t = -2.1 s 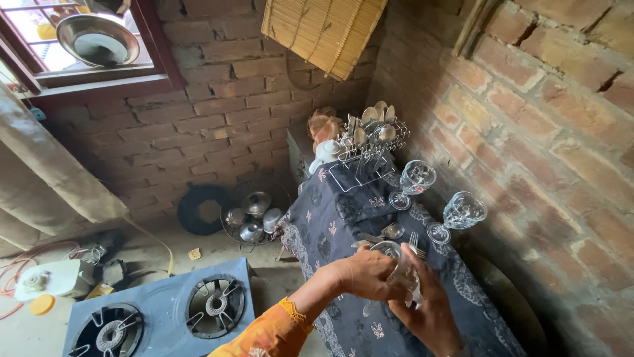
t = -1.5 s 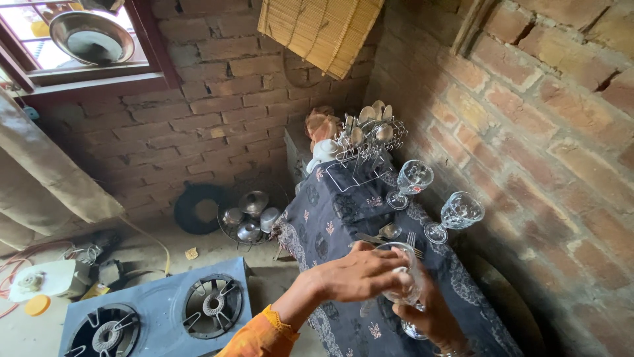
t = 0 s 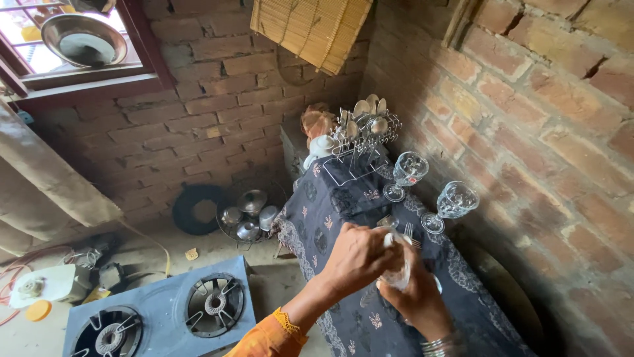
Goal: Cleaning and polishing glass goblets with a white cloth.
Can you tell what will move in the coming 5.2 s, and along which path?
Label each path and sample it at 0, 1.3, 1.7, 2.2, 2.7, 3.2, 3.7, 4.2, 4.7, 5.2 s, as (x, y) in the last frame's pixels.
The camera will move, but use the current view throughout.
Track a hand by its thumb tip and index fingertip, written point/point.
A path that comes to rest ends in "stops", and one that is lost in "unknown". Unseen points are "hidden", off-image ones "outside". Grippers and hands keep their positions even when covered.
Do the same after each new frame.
clear glass goblet: (404, 273) (391, 255) (404, 245) (396, 257) (395, 253) (406, 235) (400, 234) (372, 234) (360, 239) (361, 231)
white cloth: (398, 263) (375, 225) (387, 238) (380, 228) (375, 222) (389, 245) (391, 249) (372, 248) (399, 267) (398, 275)
left hand: (397, 254)/(388, 250) (362, 219)/(383, 217) (394, 248)/(386, 220) (372, 219)/(383, 208) (389, 221)/(386, 213) (412, 253)/(402, 233) (418, 257)/(394, 218) (376, 212)/(369, 205) (354, 219)/(381, 235) (371, 219)/(375, 231)
right hand: (381, 281)/(400, 239) (385, 268)/(377, 254) (390, 250)/(395, 229) (392, 262)/(389, 249) (382, 260)/(385, 256) (402, 255)/(405, 243) (412, 251)/(394, 242) (396, 266)/(394, 248) (394, 286)/(396, 266) (391, 287)/(394, 272)

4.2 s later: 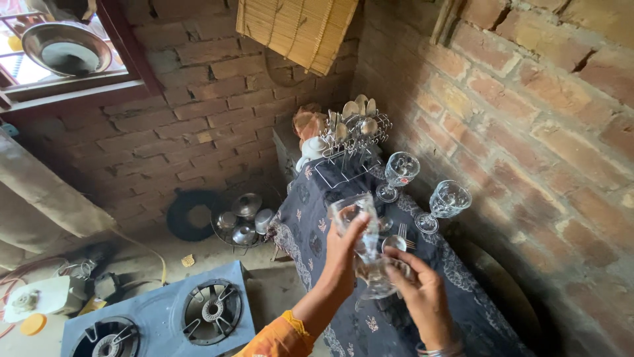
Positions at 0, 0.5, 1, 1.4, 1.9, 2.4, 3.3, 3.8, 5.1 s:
clear glass goblet: (363, 238) (352, 243) (352, 235) (350, 236) (375, 242) (382, 243) (379, 259) (392, 273) (387, 268)
white cloth: (363, 253) (390, 272) (389, 279) (408, 280) (374, 298) (377, 283) (426, 275) (402, 275) (393, 265)
left hand: (364, 216)/(359, 208) (345, 223)/(373, 238) (362, 223)/(366, 234) (366, 235)/(352, 227) (393, 255)/(382, 237) (381, 244)/(385, 236) (377, 265)/(388, 234) (398, 311)/(412, 247) (387, 297)/(398, 227)
right hand: (388, 270)/(386, 251) (385, 291)/(386, 271) (383, 292)/(385, 277) (423, 280)/(416, 266) (386, 300)/(383, 285) (382, 299)/(377, 279) (456, 274)/(460, 257) (379, 309)/(392, 282) (377, 295)/(394, 258)

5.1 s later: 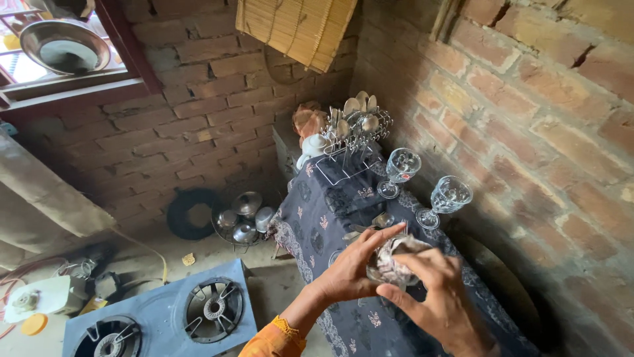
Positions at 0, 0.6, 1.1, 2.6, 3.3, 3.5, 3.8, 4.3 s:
clear glass goblet: (390, 263) (393, 263) (388, 246) (382, 253) (379, 238) (382, 228) (375, 234) (377, 248)
white cloth: (396, 260) (399, 259) (390, 224) (374, 242) (359, 226) (371, 238) (361, 224) (358, 228)
left hand: (390, 291)/(401, 222) (393, 292)/(401, 232) (401, 257)/(378, 205) (384, 226)/(377, 236) (349, 223)/(361, 210) (378, 243)/(361, 217) (383, 232)/(360, 210) (364, 215)/(372, 205)
right hand: (380, 289)/(396, 253) (374, 299)/(392, 250) (381, 273)/(399, 235) (373, 272)/(391, 228) (377, 260)/(407, 218) (387, 252)/(409, 217) (380, 271)/(403, 224) (390, 270)/(390, 244)

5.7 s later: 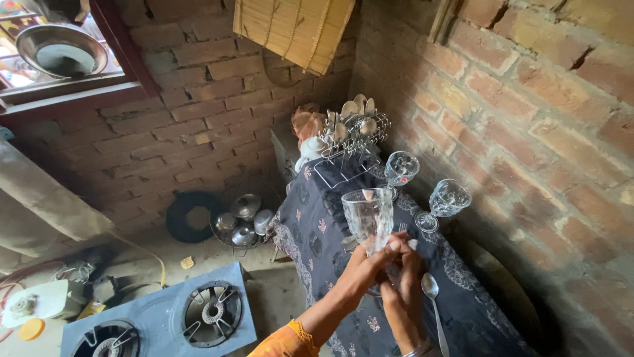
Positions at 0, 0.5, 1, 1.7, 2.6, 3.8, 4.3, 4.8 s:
clear glass goblet: (371, 228) (378, 229) (354, 232) (348, 234) (345, 229) (380, 250) (389, 273) (387, 263)
white cloth: (396, 256) (395, 261) (412, 274) (390, 271) (410, 265) (419, 268) (390, 244) (416, 264)
left hand: (391, 244)/(402, 240) (384, 229)/(378, 216) (341, 211)/(369, 226) (335, 216)/(364, 231) (335, 216)/(351, 219) (393, 273)/(379, 224) (393, 299)/(391, 238) (397, 297)/(379, 223)
right hand: (384, 276)/(394, 247) (381, 266)/(389, 245) (414, 282)/(431, 263) (382, 272)/(393, 259) (414, 282)/(423, 261) (413, 274)/(420, 259) (403, 266)/(391, 237) (416, 259)/(420, 253)

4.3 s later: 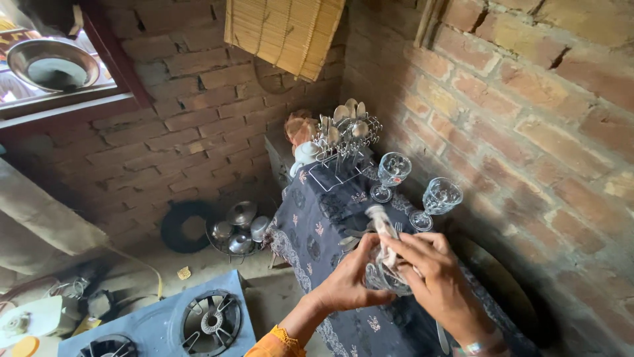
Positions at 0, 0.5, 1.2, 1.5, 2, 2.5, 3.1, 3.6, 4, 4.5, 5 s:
clear glass goblet: (386, 272) (384, 261) (380, 253) (386, 263) (389, 265) (383, 256) (387, 263) (382, 262) (367, 258) (360, 250) (370, 249)
white cloth: (386, 243) (413, 262) (417, 275) (417, 271) (408, 256) (419, 248) (391, 266) (381, 270) (407, 255) (357, 294) (366, 295)
left hand: (392, 297)/(387, 237) (395, 294)/(375, 222) (400, 283)/(375, 230) (401, 294)/(384, 236) (404, 297)/(390, 240) (398, 282)/(379, 233) (392, 284)/(387, 239) (393, 283)/(380, 239) (373, 246)/(363, 229) (363, 239)/(356, 229) (353, 228)/(386, 239)
right hand: (400, 264)/(387, 236) (413, 257)/(416, 251) (418, 263)/(418, 260) (414, 263)/(418, 247) (411, 255)/(410, 238) (427, 248)/(436, 230) (381, 296)/(387, 279) (377, 287)/(386, 263) (407, 262)/(408, 232) (371, 289)/(373, 275) (390, 285)/(370, 279)

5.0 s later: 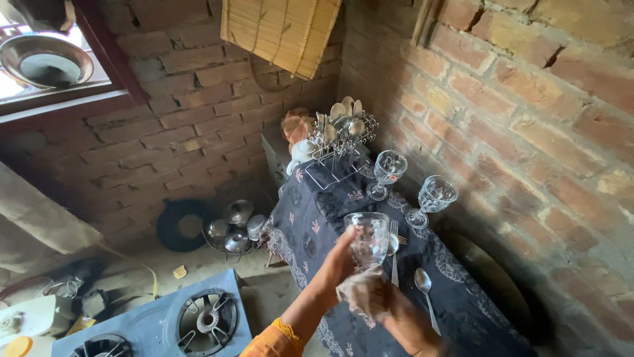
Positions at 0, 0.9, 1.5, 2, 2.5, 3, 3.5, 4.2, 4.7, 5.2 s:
clear glass goblet: (367, 248) (377, 241) (394, 252) (421, 247) (427, 248) (422, 245) (394, 264) (384, 272) (366, 241) (347, 251)
white cloth: (363, 294) (373, 276) (372, 311) (384, 295) (370, 275) (359, 269) (358, 260) (377, 253) (346, 264) (355, 244)
left hand: (349, 226)/(383, 238) (390, 270)/(378, 245) (386, 285)/(399, 277) (384, 280)/(386, 266) (366, 272)/(375, 269) (365, 266)/(370, 270) (345, 232)/(361, 237) (386, 255)/(383, 246) (356, 255)/(360, 219) (337, 226)/(358, 231)
right hand: (386, 284)/(367, 278) (372, 287)/(371, 275) (390, 256)/(394, 230) (412, 242)/(434, 228) (421, 250)/(455, 231) (406, 251)/(447, 224) (378, 282)/(408, 239) (372, 294)/(398, 243) (349, 258)/(394, 222) (366, 255)/(352, 247)

